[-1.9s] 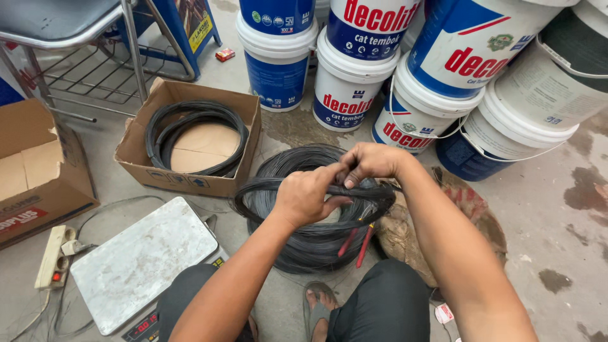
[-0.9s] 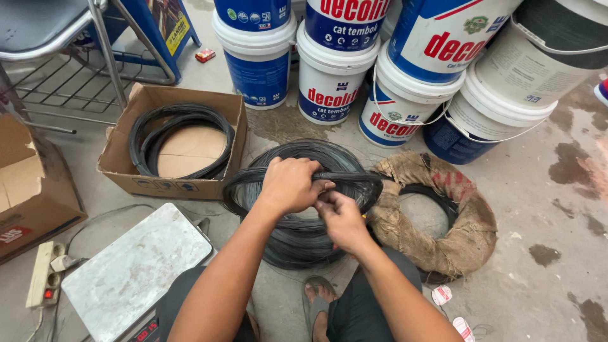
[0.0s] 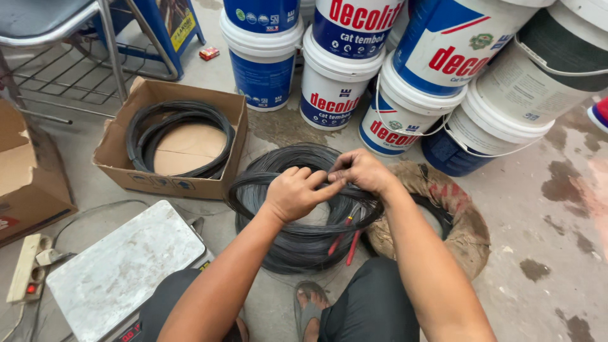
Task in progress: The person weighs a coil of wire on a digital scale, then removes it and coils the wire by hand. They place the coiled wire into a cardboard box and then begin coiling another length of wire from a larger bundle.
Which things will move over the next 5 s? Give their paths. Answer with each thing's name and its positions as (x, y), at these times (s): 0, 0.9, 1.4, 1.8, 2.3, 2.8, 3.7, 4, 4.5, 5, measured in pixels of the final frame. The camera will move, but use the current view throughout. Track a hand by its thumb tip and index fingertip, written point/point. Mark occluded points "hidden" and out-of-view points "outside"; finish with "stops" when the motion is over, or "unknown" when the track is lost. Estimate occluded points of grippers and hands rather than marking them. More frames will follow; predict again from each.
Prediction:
left hand: (325, 186)/(338, 181) (336, 191)/(331, 187) (325, 191)/(339, 190) (333, 192)/(347, 187) (345, 205)/(330, 200) (338, 210)/(329, 200) (324, 208)/(330, 201) (330, 208)/(333, 196) (312, 204)/(310, 197) (307, 193)/(305, 185)
right hand: (327, 179)/(329, 174) (324, 181)/(323, 173) (328, 191)/(324, 184) (332, 190)/(330, 183) (324, 200)/(321, 187) (321, 197)/(319, 185) (320, 200)/(317, 189) (321, 199)/(318, 189) (321, 187)/(315, 183) (307, 199)/(304, 200)

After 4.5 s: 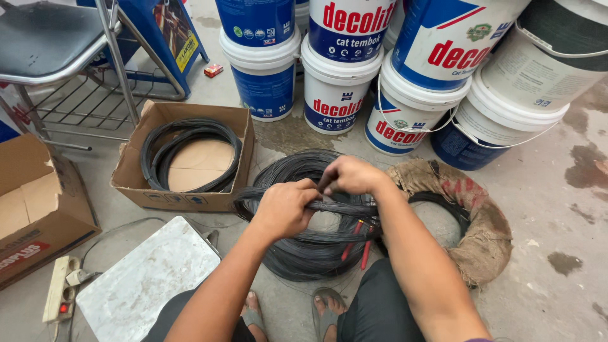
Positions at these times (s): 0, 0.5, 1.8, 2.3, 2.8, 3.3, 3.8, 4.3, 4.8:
small coil of black wire: (308, 211) (306, 206) (310, 207) (306, 202) (306, 205) (315, 208) (303, 206) (293, 204) (293, 195)
left hand: (316, 211)/(314, 205) (309, 201)/(307, 193) (323, 205)/(323, 185) (305, 203)/(313, 180) (309, 203)/(313, 184) (323, 215)/(321, 188) (306, 204)/(298, 178) (290, 196)/(287, 177) (265, 205)/(253, 161)
right hand: (324, 193)/(319, 190) (311, 206)/(309, 207) (335, 222)/(330, 204) (318, 192)/(316, 183) (306, 201)/(308, 190) (330, 197)/(330, 192) (305, 198)/(304, 188) (311, 198)/(319, 158) (335, 174)/(338, 165)

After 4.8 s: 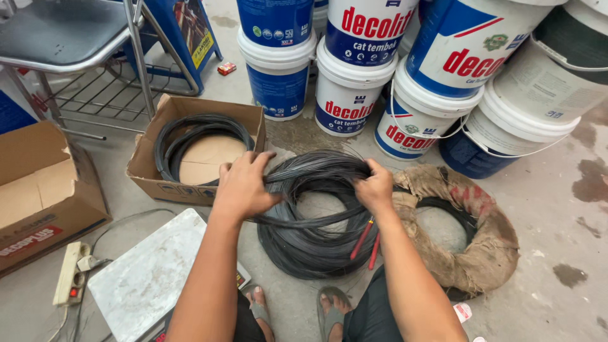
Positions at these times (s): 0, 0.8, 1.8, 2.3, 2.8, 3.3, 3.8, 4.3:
small coil of black wire: (309, 192) (286, 202) (302, 140) (299, 184) (306, 211) (299, 193) (294, 189) (245, 219)
left hand: (284, 199)/(274, 156) (291, 185)/(293, 168) (233, 150)/(224, 146) (249, 179)/(239, 176) (256, 182)/(245, 185) (247, 206)/(236, 198) (240, 191)/(229, 182) (187, 230)/(170, 211)
right hand: (350, 174)/(353, 166) (333, 183)/(337, 170) (349, 160)/(376, 146) (352, 171)/(364, 174) (350, 183)/(356, 186) (358, 168)/(366, 175) (359, 167)/(367, 175) (308, 185)/(317, 180)

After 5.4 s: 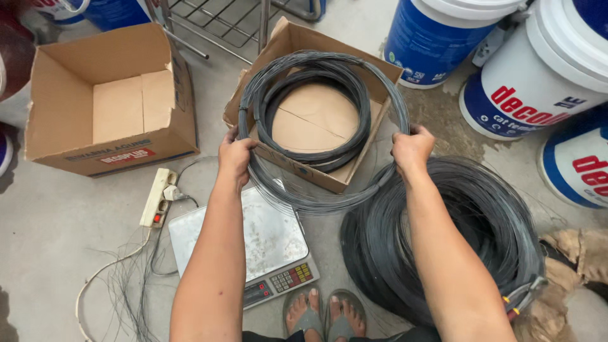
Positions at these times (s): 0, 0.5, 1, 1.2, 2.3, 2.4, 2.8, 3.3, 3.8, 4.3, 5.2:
small coil of black wire: (324, 131) (327, 119) (323, 107) (325, 109) (317, 122) stops
red-handled wire cutters: (515, 304) (515, 304) (515, 304) (515, 304) (515, 304) (515, 304) (515, 304) (515, 304) (496, 315) (485, 315) (477, 312)
left hand: (261, 141)/(240, 125) (263, 128)/(247, 113) (266, 116)/(250, 102) (278, 116)/(253, 97) (313, 139)/(294, 106) (322, 144)/(305, 109) (396, 203)/(386, 155) (498, 291)/(494, 229) (481, 341)/(488, 279) outside/(440, 287) (434, 328)/(431, 296)
right hand: (396, 138)/(404, 129) (391, 132)/(406, 119) (381, 128)/(394, 110) (372, 129)/(391, 105) (370, 141)/(383, 110) (376, 145)/(389, 114) (421, 190)/(438, 165) (509, 274)/(535, 249) (543, 317)/(560, 290) (488, 330)/(491, 323) (476, 324)/(474, 313)

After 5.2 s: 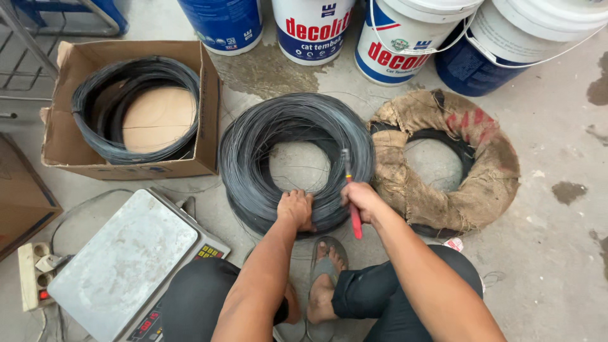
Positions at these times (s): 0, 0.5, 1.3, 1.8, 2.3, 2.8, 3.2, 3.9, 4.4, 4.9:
red-handled wire cutters: (351, 193) (362, 150) (383, 151) (403, 166) (381, 168) (383, 166) (384, 163) (386, 169) stops
left hand: (318, 223)/(308, 202) (321, 230)/(311, 201) (313, 226)/(317, 195) (322, 246)/(319, 198) (328, 248)/(318, 193) (324, 244)/(320, 193) (326, 240)/(319, 191) (304, 220)/(287, 190) (283, 220)/(279, 193) (274, 199)/(276, 197)
right hand: (341, 201)/(343, 194) (355, 170)/(357, 146) (372, 169)/(378, 153) (395, 173)/(407, 171) (369, 178)/(385, 173) (377, 178)/(388, 174) (383, 166)/(395, 165) (296, 194)/(294, 177) (280, 220)/(284, 199) (285, 230)/(292, 197)

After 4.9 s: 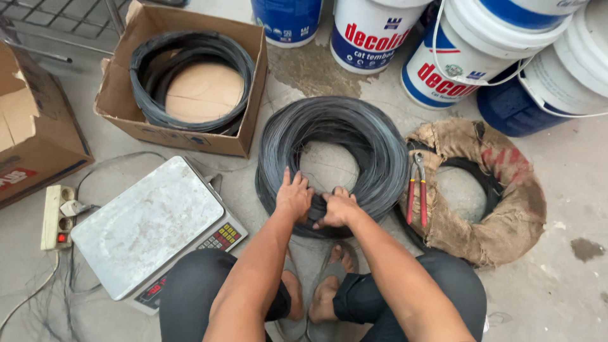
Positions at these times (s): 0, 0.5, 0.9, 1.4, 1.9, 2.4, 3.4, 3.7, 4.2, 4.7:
left hand: (313, 194)/(312, 194) (323, 193)/(323, 196) (321, 192)/(308, 162) (291, 177)/(271, 174) (300, 183)/(279, 184) (294, 186)/(279, 185) (297, 171)/(277, 170) (297, 171)/(277, 167) (301, 163)/(270, 160) (311, 171)/(295, 171)
right hand: (313, 228)/(323, 197) (321, 223)/(324, 201) (322, 226)/(326, 198) (312, 224)/(316, 204) (314, 221)/(316, 203) (313, 221)/(314, 201) (304, 211)/(312, 195) (304, 210)/(311, 191) (302, 199)/(313, 173) (306, 208)/(312, 194)

